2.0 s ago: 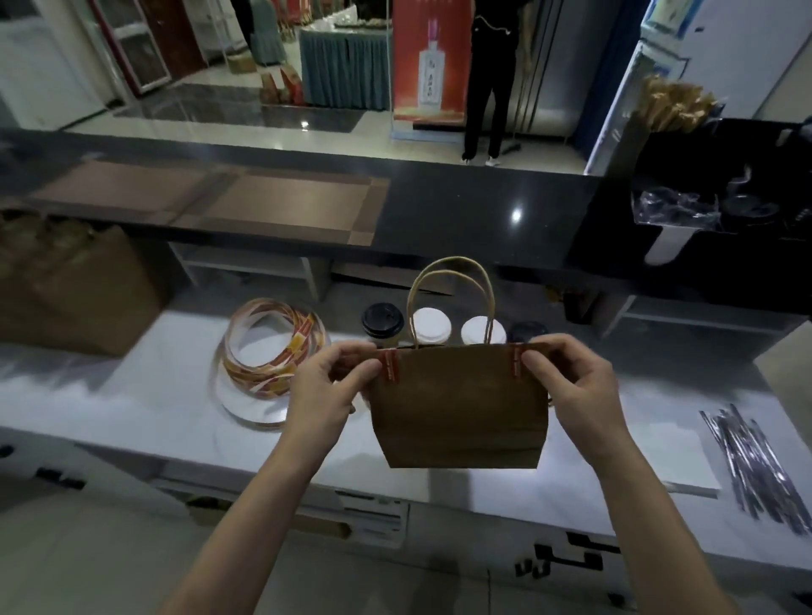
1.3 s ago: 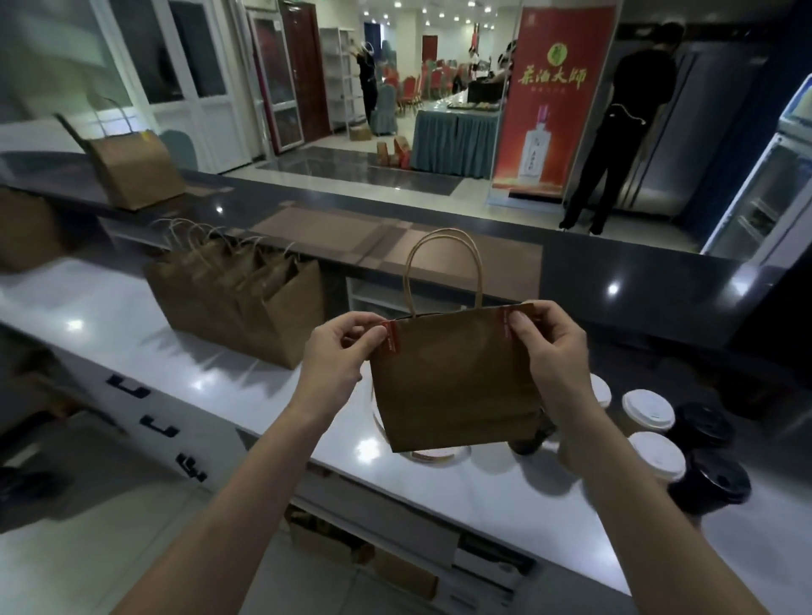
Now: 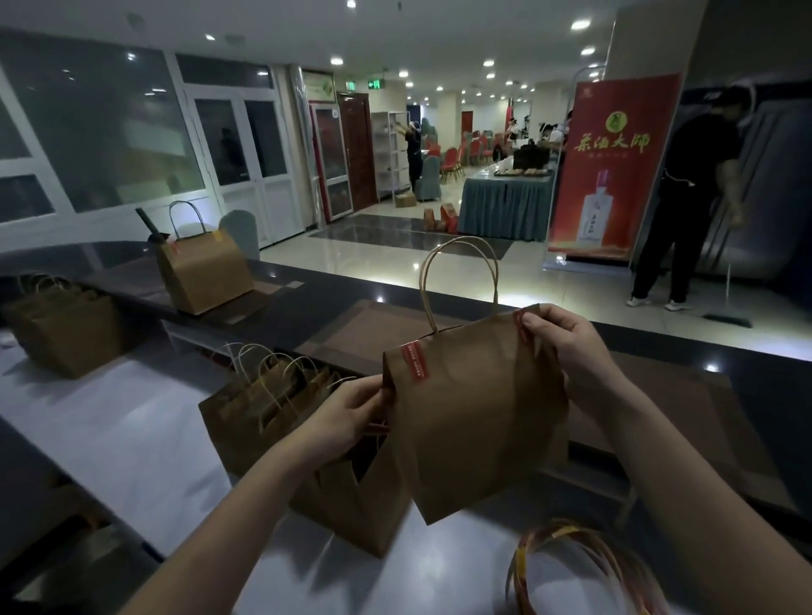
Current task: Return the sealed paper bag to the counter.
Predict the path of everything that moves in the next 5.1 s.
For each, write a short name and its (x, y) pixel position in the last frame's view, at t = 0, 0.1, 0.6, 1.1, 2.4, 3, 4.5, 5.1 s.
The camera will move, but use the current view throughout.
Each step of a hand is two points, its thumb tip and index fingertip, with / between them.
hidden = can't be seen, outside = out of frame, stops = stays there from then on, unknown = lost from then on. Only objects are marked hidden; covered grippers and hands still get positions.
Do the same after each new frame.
brown paper bag with red stickers: (476, 412) (464, 399) (403, 303) (362, 264) (355, 301) (351, 299) stops
open brown paper bag: (370, 497) (370, 497) (370, 497) (370, 497) (370, 497) (370, 497) (388, 468) (388, 472)
left hand: (392, 389)/(412, 388) (377, 374)/(398, 368) (328, 276)/(345, 277) (302, 242)/(315, 253) (307, 290)/(321, 285) (301, 285)/(305, 283) (335, 439)/(337, 437) (356, 460)/(350, 470)
right hand: (523, 318)/(514, 327) (506, 304)/(498, 313) (417, 244)/(423, 228) (354, 247)/(359, 242) (332, 306)/(354, 292) (332, 301)/(355, 288) (393, 392)/(395, 389) (392, 406)/(400, 404)

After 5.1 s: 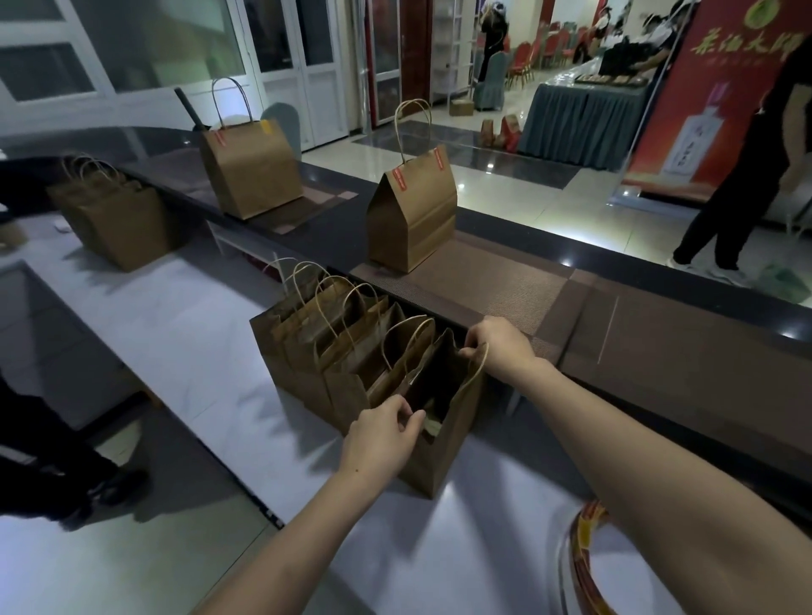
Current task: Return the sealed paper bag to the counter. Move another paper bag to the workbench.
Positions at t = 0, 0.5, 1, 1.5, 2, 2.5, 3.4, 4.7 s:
open brown paper bag: (441, 413) (443, 422) (452, 446) (573, 612) outside outside outside outside
left hand: (423, 409)/(415, 418) (407, 420)/(403, 428) (396, 419)/(387, 432) (514, 532)/(502, 546) outside unknown
right hand: (461, 351)/(469, 350) (475, 351)/(480, 359) (527, 395)/(528, 401) outside outside unknown

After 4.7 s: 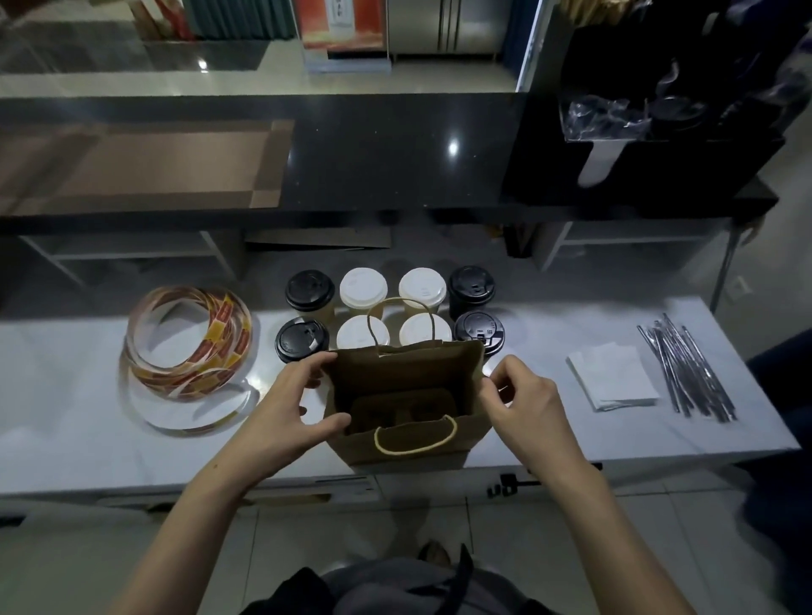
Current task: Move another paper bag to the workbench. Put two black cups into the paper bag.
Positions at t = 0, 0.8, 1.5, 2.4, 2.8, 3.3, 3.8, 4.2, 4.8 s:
black cup with black lid: (478, 332) (478, 332) (476, 329) (483, 257) (427, 310) (386, 382) (368, 398) (365, 402) (362, 405)
left hand: (348, 416)/(334, 352) (353, 419)/(335, 348) (362, 421)/(339, 342) (365, 439)/(330, 341) (367, 436)/(331, 338) (366, 438)/(329, 338) (365, 435)/(328, 337) (364, 430)/(328, 337) (365, 427)/(331, 337)
right hand: (486, 381)/(494, 393) (486, 332)/(501, 316) (471, 355)/(494, 314) (475, 268)/(509, 206) (427, 329)/(431, 248) (390, 412)/(373, 344) (385, 427)/(365, 366) (386, 428)/(365, 375) (375, 430)/(366, 381)

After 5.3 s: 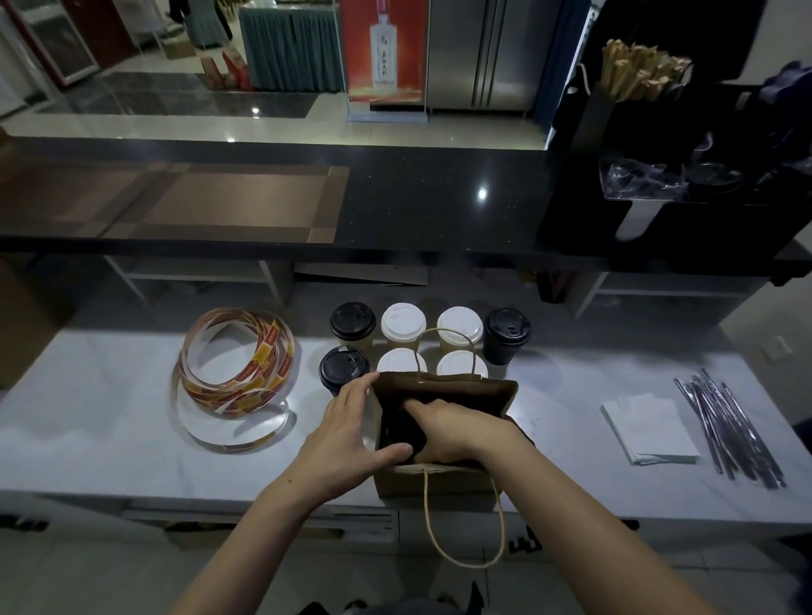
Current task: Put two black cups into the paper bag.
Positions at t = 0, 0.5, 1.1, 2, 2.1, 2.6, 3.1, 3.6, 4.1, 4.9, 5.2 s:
black cup with black lid: (505, 334) (505, 334) (505, 334) (506, 335) (513, 331) (544, 296) (530, 330) (460, 406) (484, 409) (472, 420) (468, 421)
left hand: (412, 446)/(380, 368) (414, 455)/(386, 369) (414, 457)/(384, 365) (416, 452)/(383, 363) (416, 449)/(383, 364) (417, 455)/(383, 364) stops
right hand: (413, 456)/(402, 412) (437, 418)/(425, 390) (508, 335)/(510, 328) (495, 348)/(526, 320) (498, 345)/(530, 315) (528, 312)/(568, 270) (522, 353)/(554, 289) (455, 433)/(463, 363) (481, 434)/(487, 377) (480, 448)/(483, 397) (482, 446)/(479, 394)

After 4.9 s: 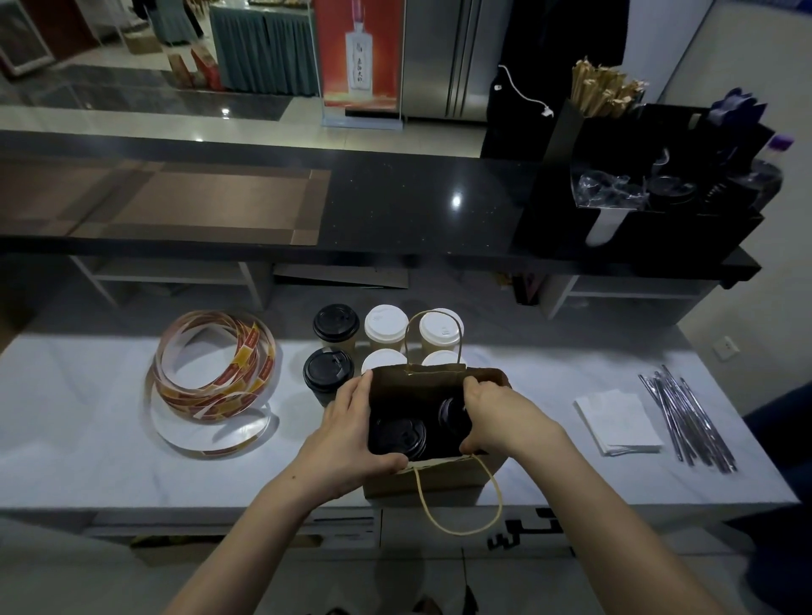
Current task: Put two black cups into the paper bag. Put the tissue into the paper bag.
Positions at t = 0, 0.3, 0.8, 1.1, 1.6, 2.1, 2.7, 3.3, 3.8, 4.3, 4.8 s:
black cup with black lid: (457, 416) (453, 417) (451, 426) (451, 431) (449, 431) (456, 436) stops
left hand: (409, 455)/(370, 363) (407, 454)/(371, 363) (407, 454)/(370, 362) (407, 453)/(369, 361) (407, 456)/(371, 362) (402, 439)/(368, 365) (440, 335)/(442, 316) (626, 347)/(618, 334) (600, 419)/(602, 423) (592, 434)/(592, 432) (588, 431)/(588, 428)
right hand: (465, 443)/(467, 394) (466, 441)/(463, 391) (467, 446)/(459, 399) (467, 446)/(459, 409) (461, 448)/(457, 403) (444, 410)/(442, 396) (538, 359)/(534, 352) (669, 371)/(662, 365) (663, 418)/(655, 410) (637, 454)/(633, 433) (636, 446)/(634, 435)

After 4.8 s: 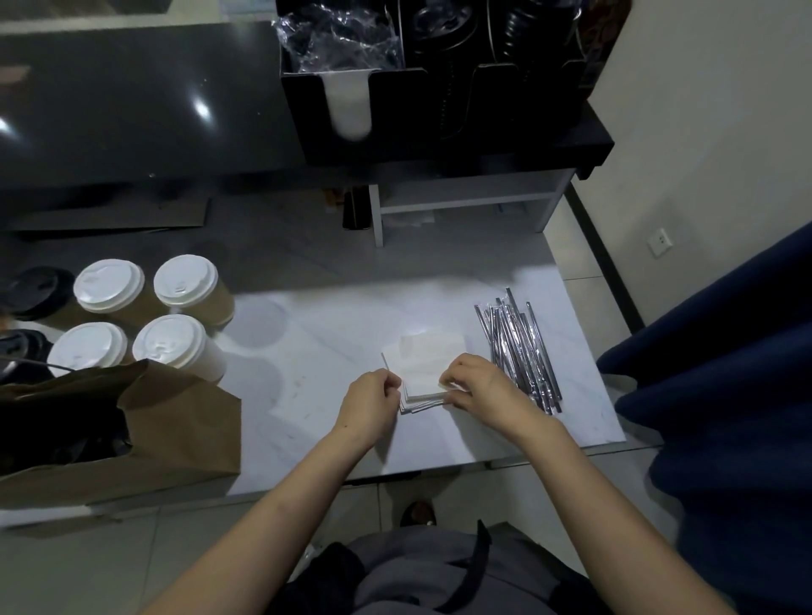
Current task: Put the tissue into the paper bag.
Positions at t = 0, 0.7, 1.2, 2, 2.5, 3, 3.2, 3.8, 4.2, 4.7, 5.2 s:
open brown paper bag: (112, 439) (112, 439) (112, 439) (112, 439) (112, 439) (112, 439) (112, 439) (112, 439) (112, 439) (112, 439) (103, 461)
white tissue: (428, 366) (429, 365) (428, 364) (428, 365) (427, 364) (399, 362) (369, 362) (140, 317) outside outside (0, 423)
left hand: (385, 388)/(395, 382) (381, 389)/(393, 384) (384, 386)/(393, 381) (384, 388)/(395, 388) (388, 373)/(393, 392) (384, 361)/(378, 369) (357, 349)/(349, 364) (55, 309)/(80, 319) outside outside outside
right hand: (445, 398)/(443, 385) (450, 399)/(448, 384) (453, 385)/(450, 384) (448, 386)/(448, 386) (446, 370)/(444, 371) (414, 379)/(416, 374) (410, 368)/(407, 361) (175, 303)/(189, 286) outside outside (18, 404)/(9, 409)

